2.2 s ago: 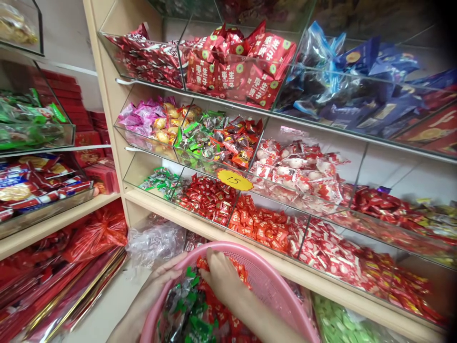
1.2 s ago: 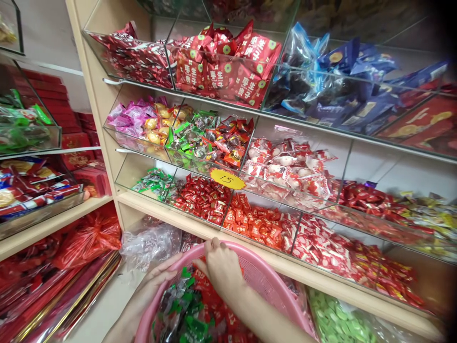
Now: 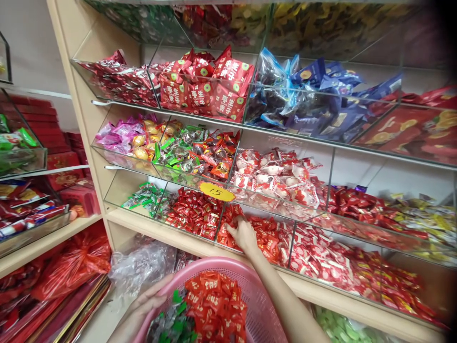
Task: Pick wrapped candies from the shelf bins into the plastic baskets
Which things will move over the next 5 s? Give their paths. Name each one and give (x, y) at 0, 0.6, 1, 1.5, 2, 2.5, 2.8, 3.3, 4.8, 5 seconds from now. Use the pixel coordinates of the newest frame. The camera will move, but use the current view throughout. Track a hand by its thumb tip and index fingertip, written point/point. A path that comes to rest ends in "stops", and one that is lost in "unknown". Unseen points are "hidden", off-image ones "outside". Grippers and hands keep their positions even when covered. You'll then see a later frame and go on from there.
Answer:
pink plastic basket: (213, 311) (213, 315) (213, 315) (213, 316) (212, 317) (211, 321) (209, 326) (209, 327) (219, 340) (220, 337)
small bunch of orange-red wrapped candies: hidden hidden hidden (234, 220) (225, 226) (226, 227) (227, 225) (228, 225) outside outside
right hand: (228, 224)/(234, 223) (233, 235)/(228, 224) (231, 236)/(227, 225) (230, 224)/(230, 218) (222, 229)/(224, 221) (222, 230)/(224, 224) (224, 229)/(224, 224) (225, 226)/(225, 225) outside outside

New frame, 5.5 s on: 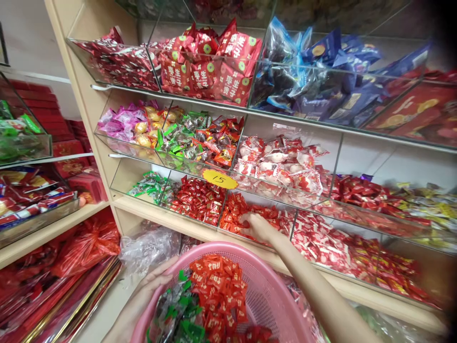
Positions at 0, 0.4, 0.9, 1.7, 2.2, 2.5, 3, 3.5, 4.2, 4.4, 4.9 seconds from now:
pink plastic basket: (221, 303) (222, 299) (223, 298) (222, 297) (222, 299) (223, 302) (222, 312) (221, 314) (223, 307) (222, 303) (220, 299)
small bunch of orange-red wrapped candies: hidden hidden hidden (249, 215) (245, 216) (245, 216) (252, 216) (221, 299) hidden hidden hidden
small bunch of orange-red wrapped candies: hidden hidden hidden hidden hidden hidden hidden hidden (257, 230) (258, 230) (259, 218)
right hand: (245, 230)/(240, 224) (243, 232)/(238, 227) (245, 233)/(240, 227) (246, 219)/(248, 214) (246, 220)/(247, 212) (247, 221)/(248, 213) (245, 220)/(247, 215) (224, 316)/(222, 304) (256, 237)/(256, 232) (258, 240)/(255, 235) (256, 227)/(257, 222)

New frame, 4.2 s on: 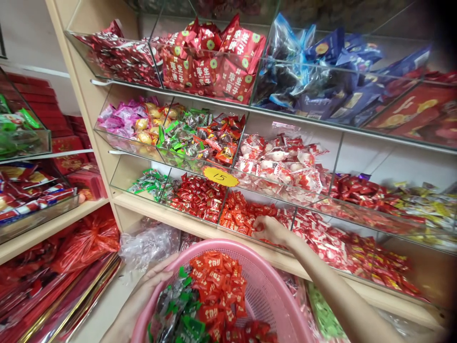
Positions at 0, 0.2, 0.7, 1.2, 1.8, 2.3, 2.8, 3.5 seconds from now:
pink plastic basket: (222, 302) (222, 297) (220, 294) (220, 293) (222, 299) (223, 305) stops
small bunch of orange-red wrapped candies: (256, 228) (257, 227) (258, 215) (253, 217) (257, 220) (250, 225) (203, 291) (199, 292)
right hand: (255, 234)/(255, 230) (257, 237)/(254, 232) (255, 224)/(256, 220) (254, 227)/(250, 221) (258, 231)/(254, 222) (247, 231)/(245, 222) (203, 307)/(195, 283) (198, 300)/(194, 292)

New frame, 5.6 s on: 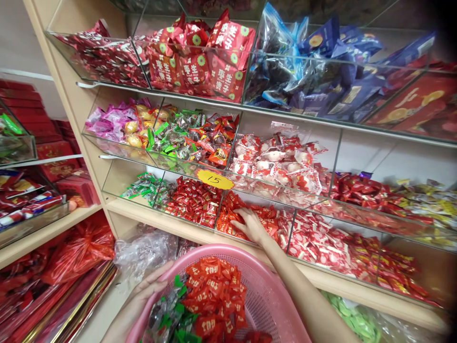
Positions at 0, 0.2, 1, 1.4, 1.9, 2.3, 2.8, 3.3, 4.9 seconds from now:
pink plastic basket: (218, 305) (218, 305) (217, 313) (218, 319) (218, 317) (217, 314) (217, 314) (217, 314) hidden
orange-red wrapped candy: hidden hidden (248, 212) (215, 266) (202, 274) (204, 255) (202, 262) hidden hidden
left hand: (168, 277)/(173, 262) (162, 270)/(169, 264) (168, 279)/(174, 261) (169, 278)/(174, 261) (168, 279)/(172, 261) stops
right hand: (234, 220)/(233, 212) (234, 219)/(233, 211) (246, 215)/(245, 210) (214, 276)/(209, 266) (199, 286)/(199, 274) (206, 257)/(203, 252) (204, 264)/(200, 257) (218, 274)/(214, 266) (235, 212)/(238, 209)

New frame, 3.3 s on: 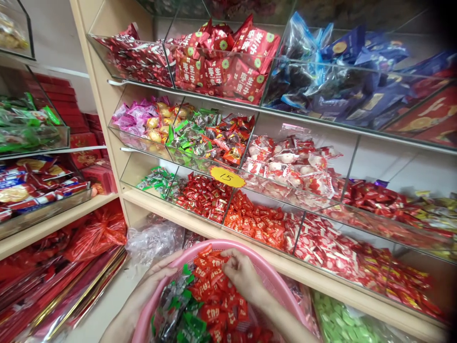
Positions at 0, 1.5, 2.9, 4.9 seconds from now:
pink plastic basket: (222, 302) hidden (222, 290) hidden
small bunch of orange-red wrapped candies: hidden (248, 211) (240, 218) (212, 243)
right hand: (225, 266)/(221, 258) (244, 210)/(246, 207) (235, 224)/(236, 214) (213, 240)/(206, 237)

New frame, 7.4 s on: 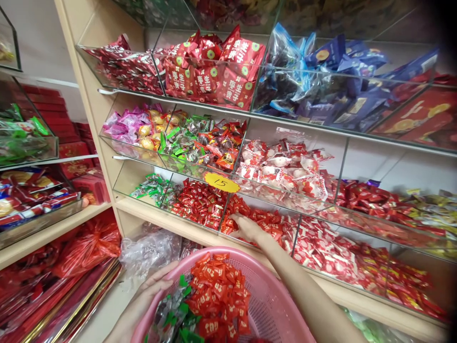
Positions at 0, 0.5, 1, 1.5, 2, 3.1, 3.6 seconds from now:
small bunch of orange-red wrapped candies: hidden hidden hidden (235, 227) (249, 228) (248, 287) (243, 294)
left hand: (172, 277)/(177, 262) (172, 277)/(177, 262) (164, 268)/(172, 265) (173, 277)/(178, 262) (173, 277)/(178, 262) unknown
right hand: (231, 235)/(228, 218) (234, 234)/(227, 228) (234, 235)/(231, 232) (231, 232)/(235, 233) (245, 228)/(247, 234) (247, 291)/(255, 302) (241, 298)/(251, 330)

